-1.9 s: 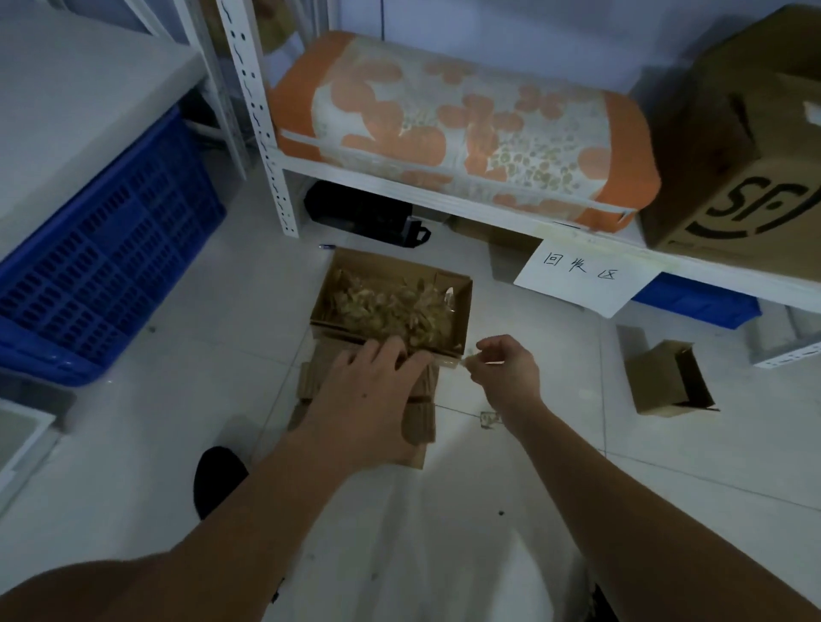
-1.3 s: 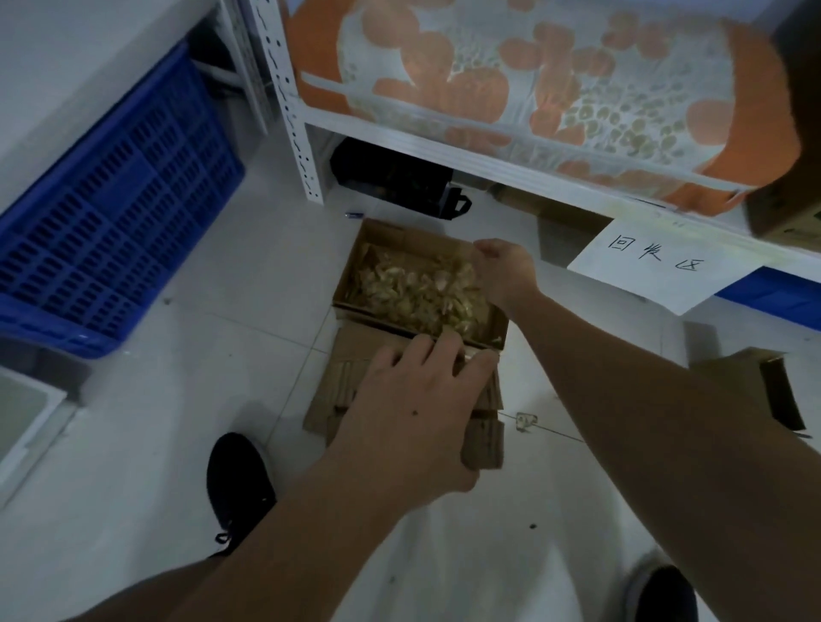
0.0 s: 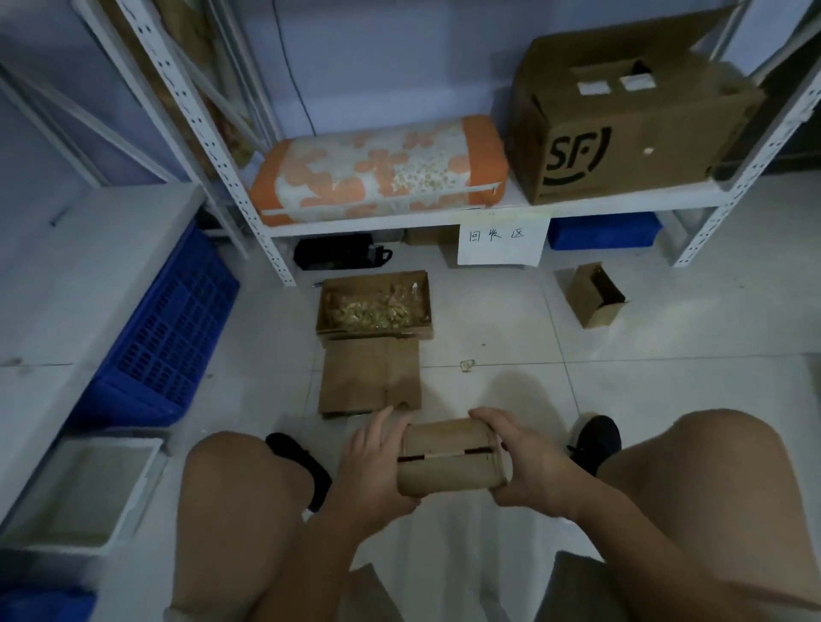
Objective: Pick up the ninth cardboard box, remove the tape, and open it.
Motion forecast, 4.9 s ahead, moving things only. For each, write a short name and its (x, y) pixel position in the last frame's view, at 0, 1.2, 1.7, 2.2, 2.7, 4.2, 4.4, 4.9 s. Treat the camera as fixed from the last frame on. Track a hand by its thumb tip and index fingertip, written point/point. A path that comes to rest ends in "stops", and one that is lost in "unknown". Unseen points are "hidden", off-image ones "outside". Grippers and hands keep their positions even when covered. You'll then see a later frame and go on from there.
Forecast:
small brown cardboard box: (448, 458) (456, 450) (462, 461) (461, 456) (453, 431) (452, 450) (463, 468) (468, 443)
left hand: (428, 493)/(415, 411) (426, 418)/(431, 391) (457, 473)/(431, 398) (451, 457)/(424, 411) (459, 480)/(397, 383) (442, 455)/(378, 371) (440, 456)/(395, 373) (439, 439)/(399, 392)
right hand: (488, 497)/(468, 413) (491, 445)/(486, 403) (497, 451)/(500, 391) (497, 448)/(493, 407) (488, 468)/(483, 417) (487, 478)/(474, 419) (500, 446)/(511, 387) (510, 433)/(546, 367)

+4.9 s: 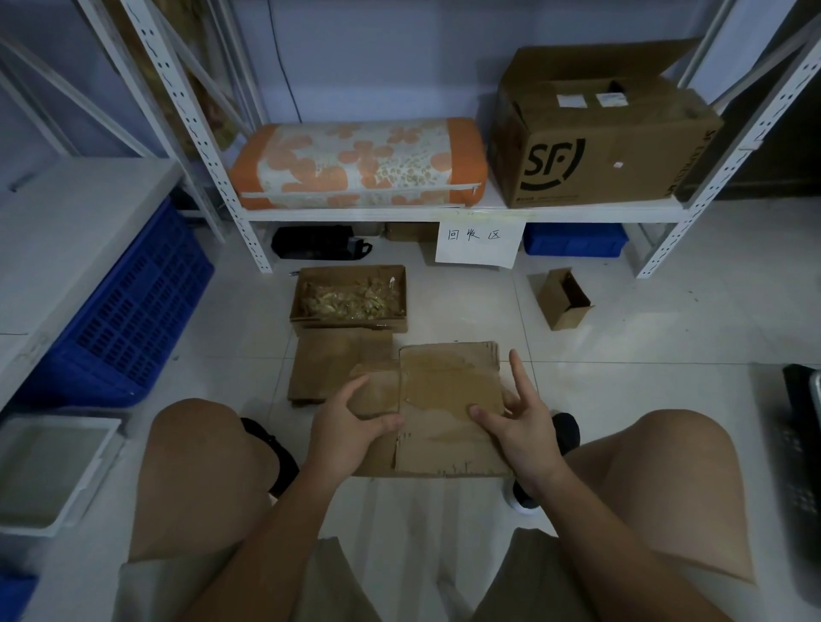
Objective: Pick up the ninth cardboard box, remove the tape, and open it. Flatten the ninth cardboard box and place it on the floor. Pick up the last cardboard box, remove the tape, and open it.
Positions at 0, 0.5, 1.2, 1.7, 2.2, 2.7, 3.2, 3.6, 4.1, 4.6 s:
small brown cardboard box: (430, 413) (424, 417) (395, 400) (344, 373) (347, 359) (345, 366) (343, 354) stops
small brown cardboard box: (563, 299) (563, 299) (563, 299) (563, 299) (563, 299) (563, 299) (563, 299) (563, 297) (562, 298) (503, 349)
left hand: (405, 416)/(369, 371) (399, 429)/(369, 360) (360, 410)/(344, 358) (323, 375)/(308, 347) (347, 372)/(316, 341) (349, 374)/(325, 342) (467, 336)/(463, 316) (521, 329)/(521, 311) (508, 338)/(510, 320) (485, 344)/(486, 316)
right hand: (472, 412)/(510, 353) (449, 461)/(482, 366) (413, 424)/(437, 345) (356, 377)/(373, 334) (354, 371)/(372, 335) (371, 368)/(374, 339) (512, 331)/(518, 313) (567, 323)/(578, 311) (561, 318)/(565, 309) (521, 330)/(516, 328)

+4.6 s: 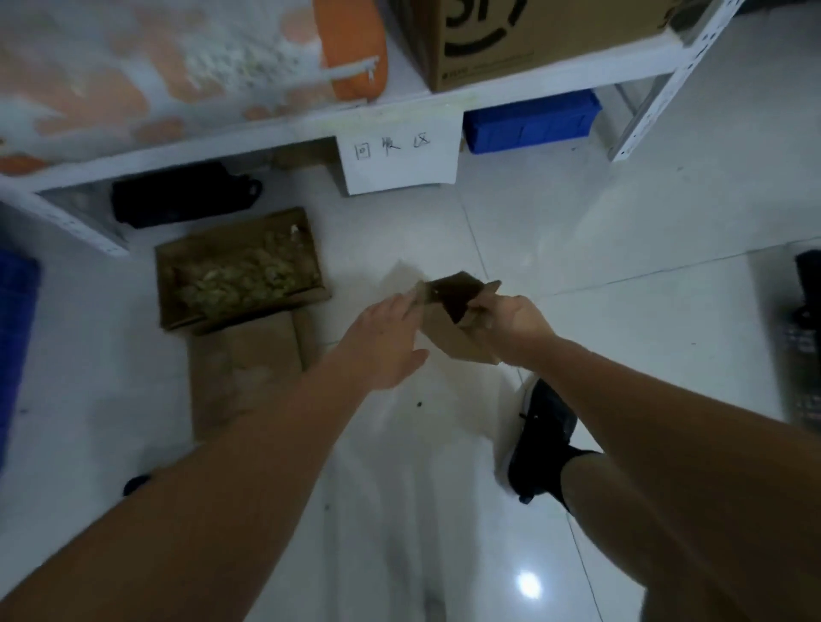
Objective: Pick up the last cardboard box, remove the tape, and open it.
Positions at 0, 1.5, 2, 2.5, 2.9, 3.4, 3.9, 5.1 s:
small brown cardboard box: (459, 317) (364, 474) (354, 469) (366, 469) (345, 463) (359, 505) (346, 513) (375, 530)
left hand: (428, 347)/(423, 298) outside/(170, 604) outside outside outside outside outside/(173, 582) outside/(249, 577)
right hand: (478, 315)/(471, 307) outside/(399, 540) outside/(337, 576) outside/(338, 605) outside/(368, 551) outside/(357, 576) outside/(321, 583) outside

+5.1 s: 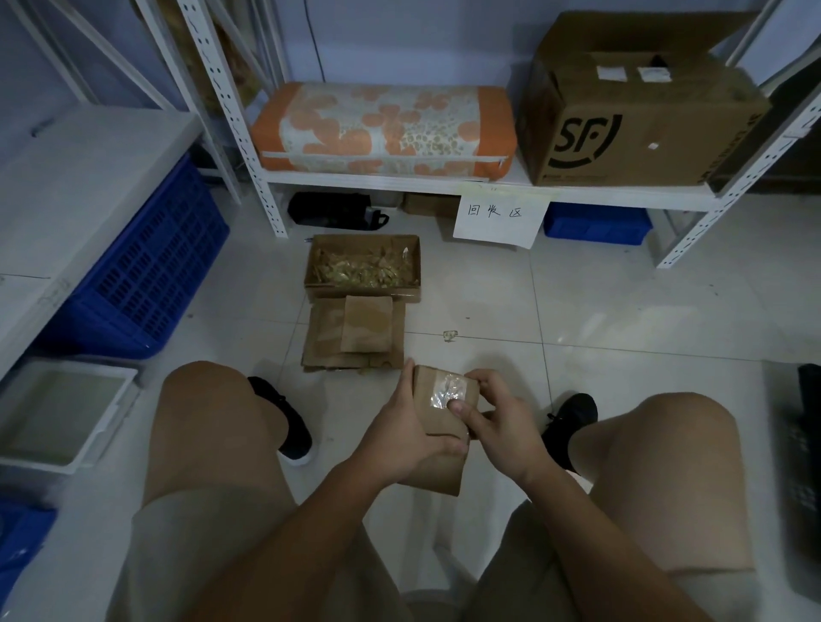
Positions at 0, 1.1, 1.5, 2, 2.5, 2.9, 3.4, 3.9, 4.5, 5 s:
strip of clear packing tape: (448, 391) (439, 399) (437, 411) (442, 409) (445, 409) (457, 402) (439, 412) (439, 408) (444, 413) (452, 407)
left hand: (471, 446)/(411, 356) (458, 441)/(420, 353) (451, 454)/(422, 367) (457, 454)/(430, 362) (460, 452)/(431, 361) (455, 462)/(434, 359) (454, 456)/(434, 386) (453, 457)/(436, 383) (457, 455)/(437, 384) (458, 465)/(448, 389)
right hand: (452, 400)/(464, 382) (453, 412)/(447, 411) (450, 408)/(447, 407) (441, 412)/(451, 413) (454, 411)/(451, 404) (475, 395)/(466, 405) (445, 419)/(444, 417) (449, 418)/(437, 414) (443, 426)/(439, 402) (463, 408)/(458, 415)

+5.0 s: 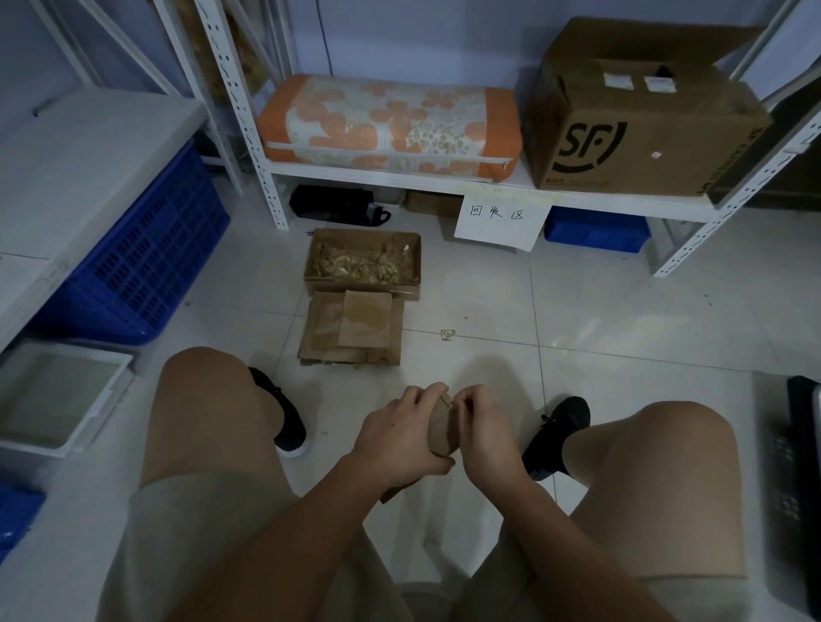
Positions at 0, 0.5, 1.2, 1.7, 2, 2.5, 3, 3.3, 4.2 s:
small brown cardboard box: (432, 433) (438, 428) (441, 426) (455, 423) (445, 417) (447, 417) (449, 416) (453, 414) (450, 408)
strip of clear packing tape: (450, 403) (466, 409) (454, 407) (463, 404) (449, 402) (450, 407) (456, 399) (463, 401) (439, 408)
left hand: (455, 459)/(447, 384) (450, 463)/(449, 387) (443, 465)/(450, 396) (469, 454)/(460, 390) (460, 444)/(448, 385) (456, 452)/(455, 387) (459, 450)/(456, 385) (456, 452)/(456, 388) (445, 455)/(426, 401)
right hand: (461, 404)/(456, 411) (486, 397)/(477, 402) (459, 413)/(455, 402) (480, 404)/(470, 399) (462, 402)/(444, 382) (454, 411)/(456, 416) (465, 402)/(453, 397) (464, 405)/(464, 406) (447, 420)/(433, 410)

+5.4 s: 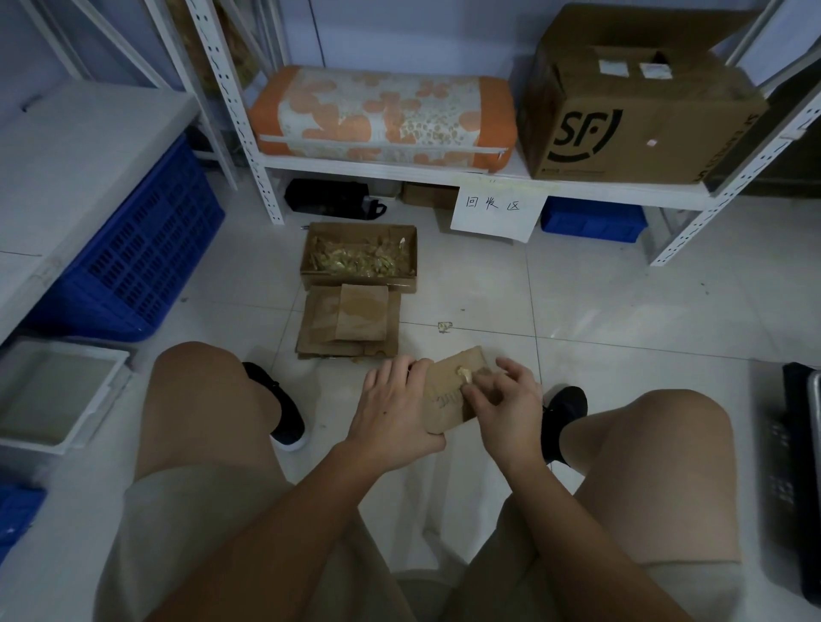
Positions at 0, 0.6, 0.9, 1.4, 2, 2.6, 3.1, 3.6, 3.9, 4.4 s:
small brown cardboard box: (448, 391) (451, 403) (425, 431) (428, 431) (428, 430) (432, 404) (434, 401) (439, 390) (449, 389) (444, 383)
strip of clear packing tape: (464, 376) (428, 399) (427, 396) (434, 400) (441, 394) (453, 381) (454, 392) (460, 376) (472, 377) (463, 372)
left hand: (443, 434)/(432, 369) (451, 441)/(419, 394) (448, 426)/(418, 396) (456, 431)/(420, 402) (460, 435)/(419, 399) (448, 433)/(420, 374) (449, 436)/(421, 371) (446, 424)/(419, 359) (455, 426)/(427, 361) (446, 422)/(421, 356)
right hand: (468, 388)/(473, 378) (438, 407)/(425, 395) (434, 405)/(430, 403) (438, 403)/(440, 392) (449, 396)/(446, 400) (465, 386)/(459, 390) (459, 398)/(454, 393) (466, 385)/(464, 396) (477, 384)/(482, 395) (470, 379)/(471, 368)

